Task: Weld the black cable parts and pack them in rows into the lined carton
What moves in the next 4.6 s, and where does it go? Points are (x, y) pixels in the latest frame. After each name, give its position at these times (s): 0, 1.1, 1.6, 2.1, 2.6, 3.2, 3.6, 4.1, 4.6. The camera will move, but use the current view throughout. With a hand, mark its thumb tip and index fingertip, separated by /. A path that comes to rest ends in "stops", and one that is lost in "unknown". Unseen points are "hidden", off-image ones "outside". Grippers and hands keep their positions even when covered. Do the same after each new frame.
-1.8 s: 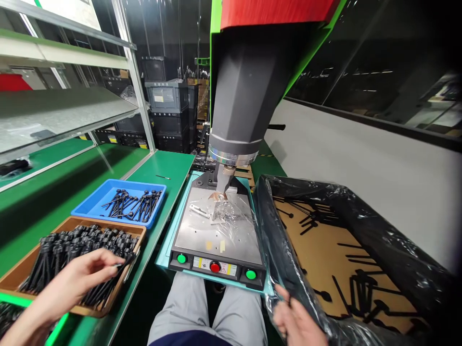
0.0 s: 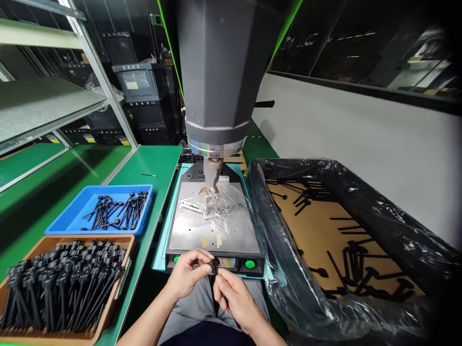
black cable part with round head: (215, 277) (198, 274) (209, 231) (211, 218) (213, 206) (207, 204) stops
small round black cap: (214, 263) hidden (210, 214) hidden hidden hidden hidden hidden hidden
clear plastic film sheet: (219, 210) (209, 212) (210, 217) (219, 218) (214, 216) (212, 217) (215, 218) (216, 213) (218, 211)
left hand: (211, 270)/(211, 267) (188, 222)/(189, 214) (190, 235)/(184, 215) (192, 239)/(188, 213) (191, 236)/(188, 212) (188, 238)/(181, 215) (189, 240)/(181, 218) (191, 239)/(185, 220) (173, 253)/(167, 240)
right hand: (216, 275)/(214, 288) (188, 261)/(186, 257) (207, 215)/(208, 209) unknown

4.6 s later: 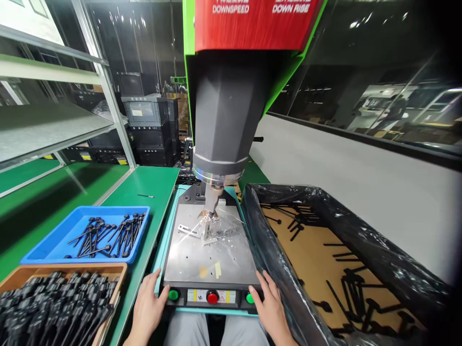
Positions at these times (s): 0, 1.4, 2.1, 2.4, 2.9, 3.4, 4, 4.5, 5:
black cable part with round head: (207, 228) (207, 228) (207, 228) (207, 228) (209, 226) (214, 222) (226, 337) (223, 340) (223, 330)
small round black cap: hidden hidden hidden hidden hidden hidden hidden (219, 309) (214, 295)
clear plastic film sheet: (217, 235) (217, 235) (216, 240) (213, 243) (218, 246) (216, 239) (213, 239) (219, 234) (219, 234)
left hand: (168, 284)/(162, 268) (184, 262)/(178, 250) (191, 260)/(188, 263) (197, 268)/(193, 270) (199, 273)/(197, 276) (196, 264)/(192, 270) (187, 261)/(183, 267) (177, 266)/(172, 258) (224, 305)/(228, 302)
right hand: (253, 286)/(255, 272) (254, 299)/(261, 279) (252, 303)/(253, 288) (200, 295)/(194, 283) (213, 224)/(215, 212) (210, 213)/(211, 211) (209, 290)/(208, 293) (213, 316)/(211, 299) (212, 307)/(216, 284)

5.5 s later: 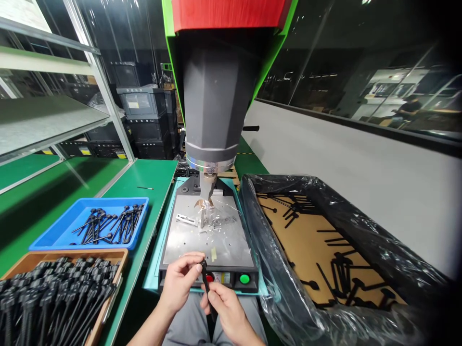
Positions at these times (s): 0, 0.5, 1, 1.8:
black cable part with round head: (207, 287) (212, 277) (217, 285) (222, 278)
small round black cap: (204, 262) (211, 265) (214, 267) (219, 270)
left hand: (201, 266)/(203, 262) (210, 274)/(213, 263) (215, 281)/(219, 272) (223, 284)/(224, 268)
right hand: (209, 290)/(201, 294) (211, 285)/(212, 289) (213, 288)/(212, 288) (219, 285)/(215, 275)

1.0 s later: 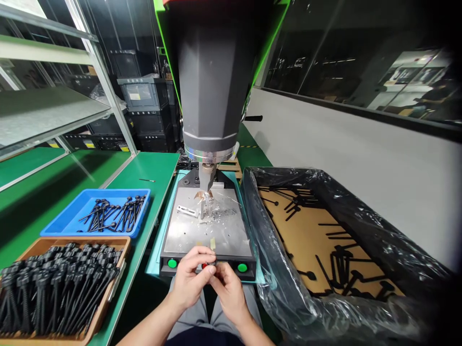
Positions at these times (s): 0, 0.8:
right hand: (210, 273)/(210, 274) (216, 271)/(212, 262)

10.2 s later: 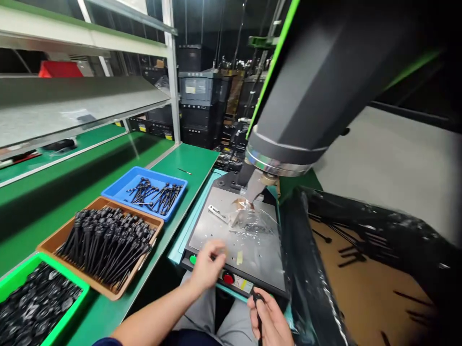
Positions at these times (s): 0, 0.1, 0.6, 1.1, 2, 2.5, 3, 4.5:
black cable part with round head: (258, 319) (260, 322) (237, 326) (225, 253) (249, 217) (245, 214) (239, 215) (239, 215)
small round black cap: (257, 297) (258, 299) (233, 298) (226, 240) (249, 205) hidden hidden hidden
clear plastic film sheet: (250, 225) (250, 225) (243, 229) (244, 238) (246, 237) (245, 235) (244, 236) (243, 230)
left hand: (224, 256)/(226, 247) (213, 238)/(211, 228) (219, 242)/(215, 238) (227, 256)/(226, 232) (234, 260)/(220, 223) (234, 258)/(220, 223) (227, 252)/(213, 221) (217, 251)/(208, 229)
right hand: (258, 298)/(252, 290) (260, 299)/(254, 291) (235, 298)/(229, 290) (224, 242)/(223, 234) (246, 207)/(247, 200) (246, 203)/(246, 197) (252, 220)/(252, 213) (256, 263)/(254, 247)

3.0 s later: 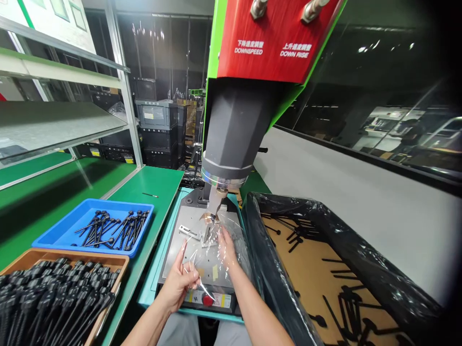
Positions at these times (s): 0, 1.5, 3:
clear plastic film sheet: (215, 250) (213, 244) (218, 239)
left hand: (200, 271)/(184, 243) (192, 274)/(181, 253) (177, 271)/(173, 261)
right hand: (221, 232)/(220, 225) (230, 274)/(227, 259) (249, 306)/(260, 286)

